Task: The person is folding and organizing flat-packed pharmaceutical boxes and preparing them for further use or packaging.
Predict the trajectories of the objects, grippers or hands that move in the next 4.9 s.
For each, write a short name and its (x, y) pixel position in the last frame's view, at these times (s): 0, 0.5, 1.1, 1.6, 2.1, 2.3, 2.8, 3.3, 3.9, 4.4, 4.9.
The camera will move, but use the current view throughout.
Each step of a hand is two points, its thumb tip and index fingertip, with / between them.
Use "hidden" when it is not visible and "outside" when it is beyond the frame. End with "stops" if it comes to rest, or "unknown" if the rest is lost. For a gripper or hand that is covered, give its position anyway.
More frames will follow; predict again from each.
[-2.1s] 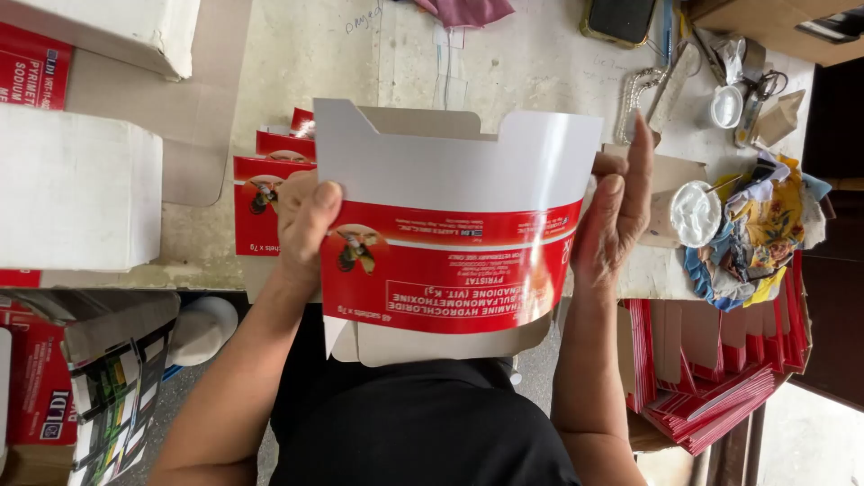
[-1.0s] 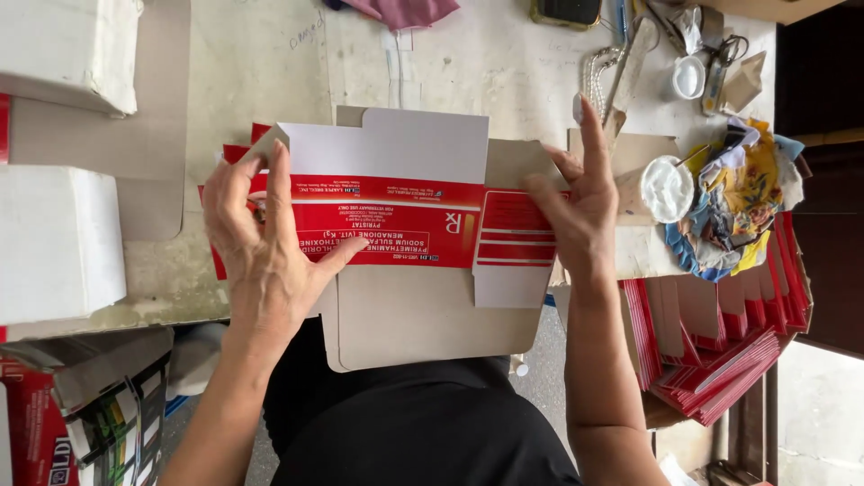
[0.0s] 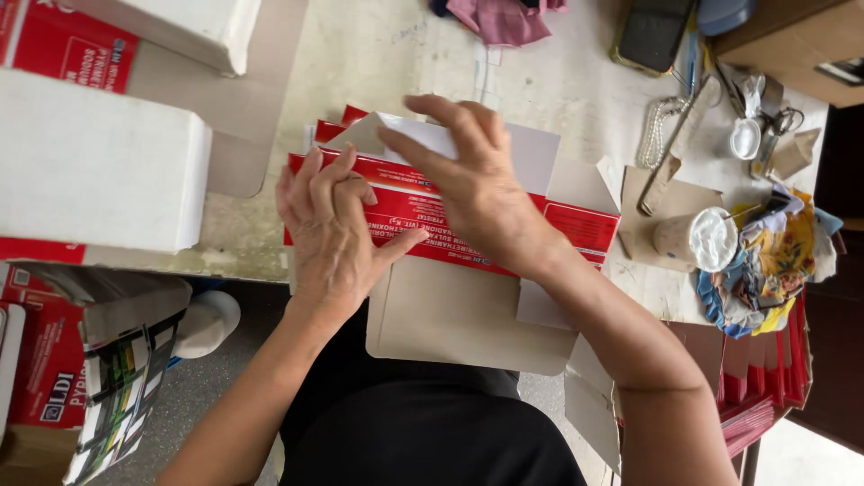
red and white medicine carton: (439, 227) (454, 237) (481, 278) (492, 285) (501, 283) (516, 279) (431, 256) (431, 215) (419, 207) (291, 213) (291, 213)
red and white medicine carton: hidden hidden hidden hidden hidden hidden hidden hidden hidden (439, 179) (425, 224)
left hand: (424, 240)/(363, 183) (440, 247)/(440, 182) (520, 246)/(471, 228) (533, 298)/(509, 278) (574, 279)/(539, 271) (564, 277)/(539, 274) (427, 221)/(408, 216) (481, 232)/(459, 147) (474, 227)/(464, 143) (222, 131)/(299, 118) (260, 154)/(303, 111)
right hand: (442, 163)/(385, 135) (544, 207)/(611, 154) (532, 274)/(578, 173) (539, 211)/(553, 94) (527, 209)/(516, 89) (589, 213)/(618, 114) (548, 203)/(581, 148) (549, 78)/outside (583, 167)/(655, 96) (614, 278)/(690, 215) (538, 169)/(587, 106)

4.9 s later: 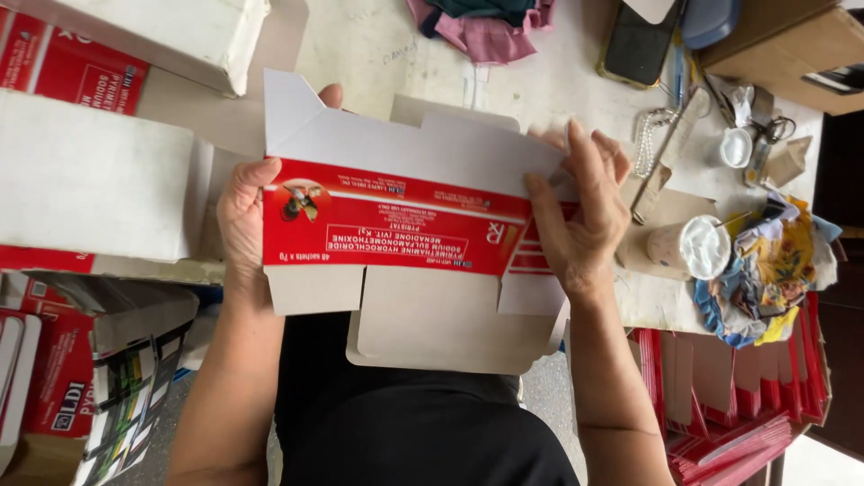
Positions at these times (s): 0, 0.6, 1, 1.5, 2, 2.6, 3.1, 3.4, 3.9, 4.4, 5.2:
red and white medicine carton: (425, 229) (480, 286) (438, 232) (464, 232) (438, 228) (454, 230) (441, 231) (444, 230) (464, 257) (468, 271) (492, 269)
left hand: (270, 168)/(310, 128) (393, 195)/(379, 234) (329, 177)/(282, 90) (413, 246)/(364, 152) (393, 253)/(356, 159) (414, 247)/(369, 157) (418, 247)/(360, 194) (417, 247)/(355, 192) (454, 189)/(512, 139) (503, 233)/(473, 212) (533, 261)/(504, 260)
right hand: (533, 175)/(572, 113) (605, 217)/(636, 167) (499, 238)/(597, 173) (531, 227)/(639, 163) (726, 264)/(726, 215) (629, 205)/(607, 186) (539, 194)/(520, 151) (407, 154)/(359, 140) (569, 218)/(673, 182) (524, 293)/(575, 162) (609, 202)/(670, 106)

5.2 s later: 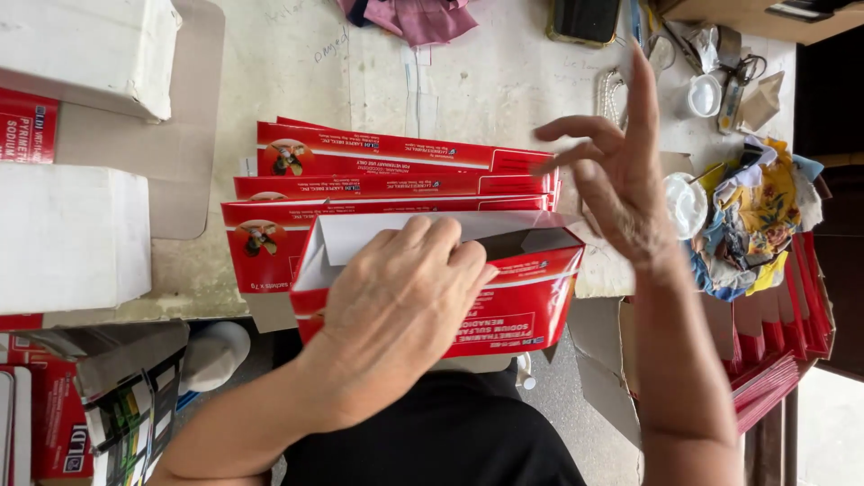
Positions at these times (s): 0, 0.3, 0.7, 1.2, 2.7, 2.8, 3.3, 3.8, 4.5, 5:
red and white medicine carton: (439, 290) (378, 263) (376, 247) (243, 259) stops
red and white medicine carton: hidden hidden hidden (546, 72) (456, 290) (404, 275) (389, 240) (402, 236) (395, 230) (391, 232)
left hand: (481, 276)/(450, 277) (359, 243)/(337, 247) (426, 276)/(413, 173) (369, 229)/(359, 152) (311, 205)/(310, 242) (248, 196)/(268, 223) (337, 243)/(264, 167) (363, 262)/(282, 174) (368, 251)/(285, 207) (361, 255)/(273, 214)
right hand: (556, 199)/(607, 86) (505, 185)/(561, 122) (592, 39)/outside (679, 118)/(792, 27) (479, 207)/(575, 117) (472, 219)/(563, 135) (469, 224)/(561, 151) (599, 171)/(601, 143) (474, 184)/(432, 153) (445, 182)/(397, 163)

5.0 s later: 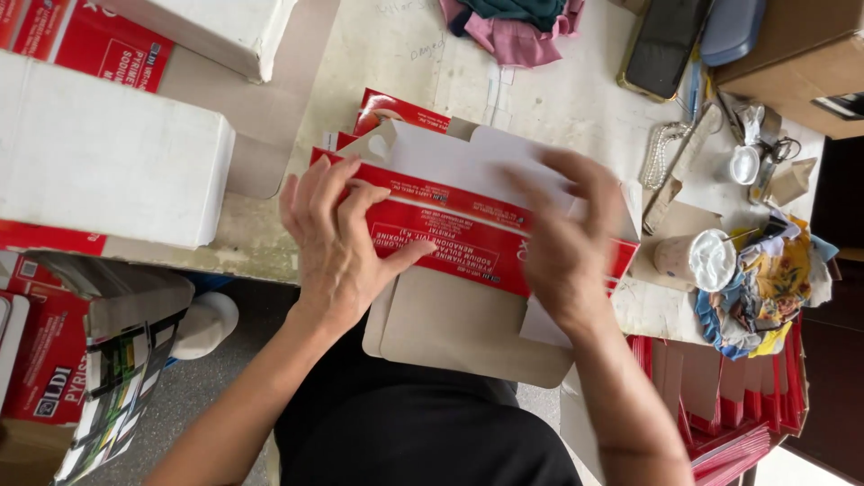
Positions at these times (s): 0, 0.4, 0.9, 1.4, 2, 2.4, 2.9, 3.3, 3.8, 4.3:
red and white medicine carton: (452, 236) (540, 294) (513, 308) (533, 305) (473, 256) (420, 253) (397, 296) (393, 246) (387, 209) (387, 209)
left hand: (435, 249)/(377, 193) (537, 194)/(614, 149) (541, 336)/(506, 304) (581, 316)/(546, 303) (497, 252)/(503, 182) (435, 209)/(413, 143) (159, 369)/(130, 355) outside outside outside
right hand: (543, 198)/(514, 172) (656, 262)/(771, 245) (568, 285)/(642, 153) (635, 255)/(732, 144) (560, 206)/(575, 145) (495, 184)/(538, 123) (482, 190)/(518, 134) (501, 170)/(535, 122) (552, 139)/(584, 103) (522, 134)/(558, 92)

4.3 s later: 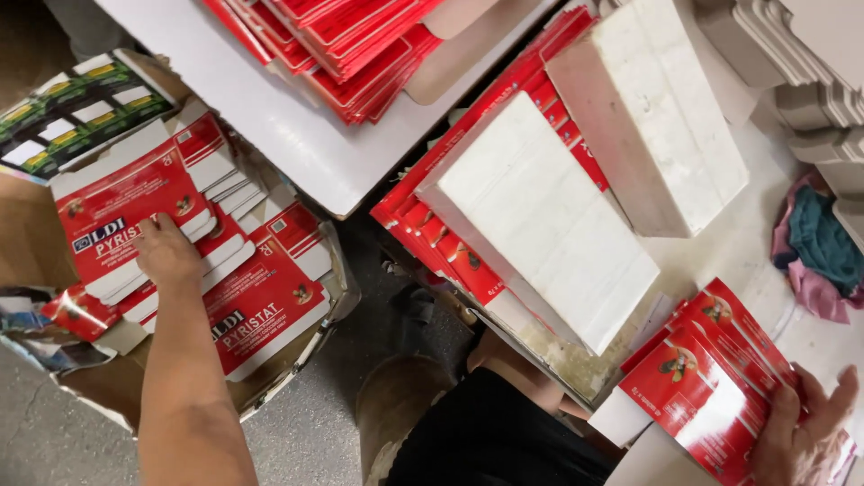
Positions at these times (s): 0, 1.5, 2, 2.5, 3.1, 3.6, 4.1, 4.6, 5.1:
bundle of flat medicine cartons: (135, 216) hidden hidden hidden outside outside outside outside outside
right hand: (790, 394)/(849, 389) (789, 379)/(862, 366) (775, 378)/(863, 377) (787, 387)/outside (856, 424)/outside unknown

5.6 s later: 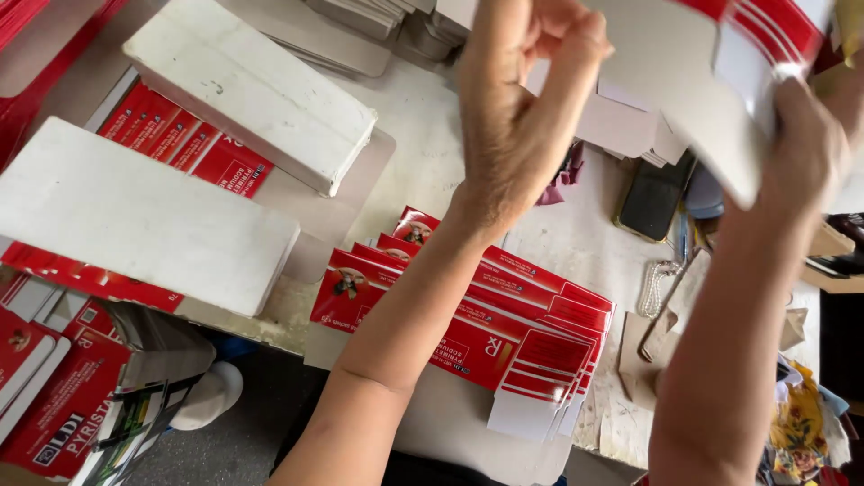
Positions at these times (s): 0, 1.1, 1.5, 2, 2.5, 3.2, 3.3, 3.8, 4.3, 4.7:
red and white medicine carton: (689, 47) (484, 273) (468, 333) (516, 375) (467, 359) (491, 333) (493, 330) (503, 337) (494, 335) (494, 337)
left hand: (600, 25)/(600, 20) (354, 227)/(393, 215) (363, 244)/(414, 219) (442, 305)/(434, 231) (367, 256)/(400, 271) (442, 261)/(430, 205) (438, 272)/(442, 230) (471, 336)/(436, 258) (462, 341)/(441, 261) (461, 342)/(444, 261)
right hand: (773, 90)/(803, 50) (604, 359)/(680, 319) (549, 312)/(594, 258) (653, 321)/(703, 291) (595, 354)/(647, 306) (541, 349)/(632, 315) (539, 349)/(628, 315) (605, 348)/(665, 319) (698, 389)/(705, 363) (652, 347)/(642, 334)

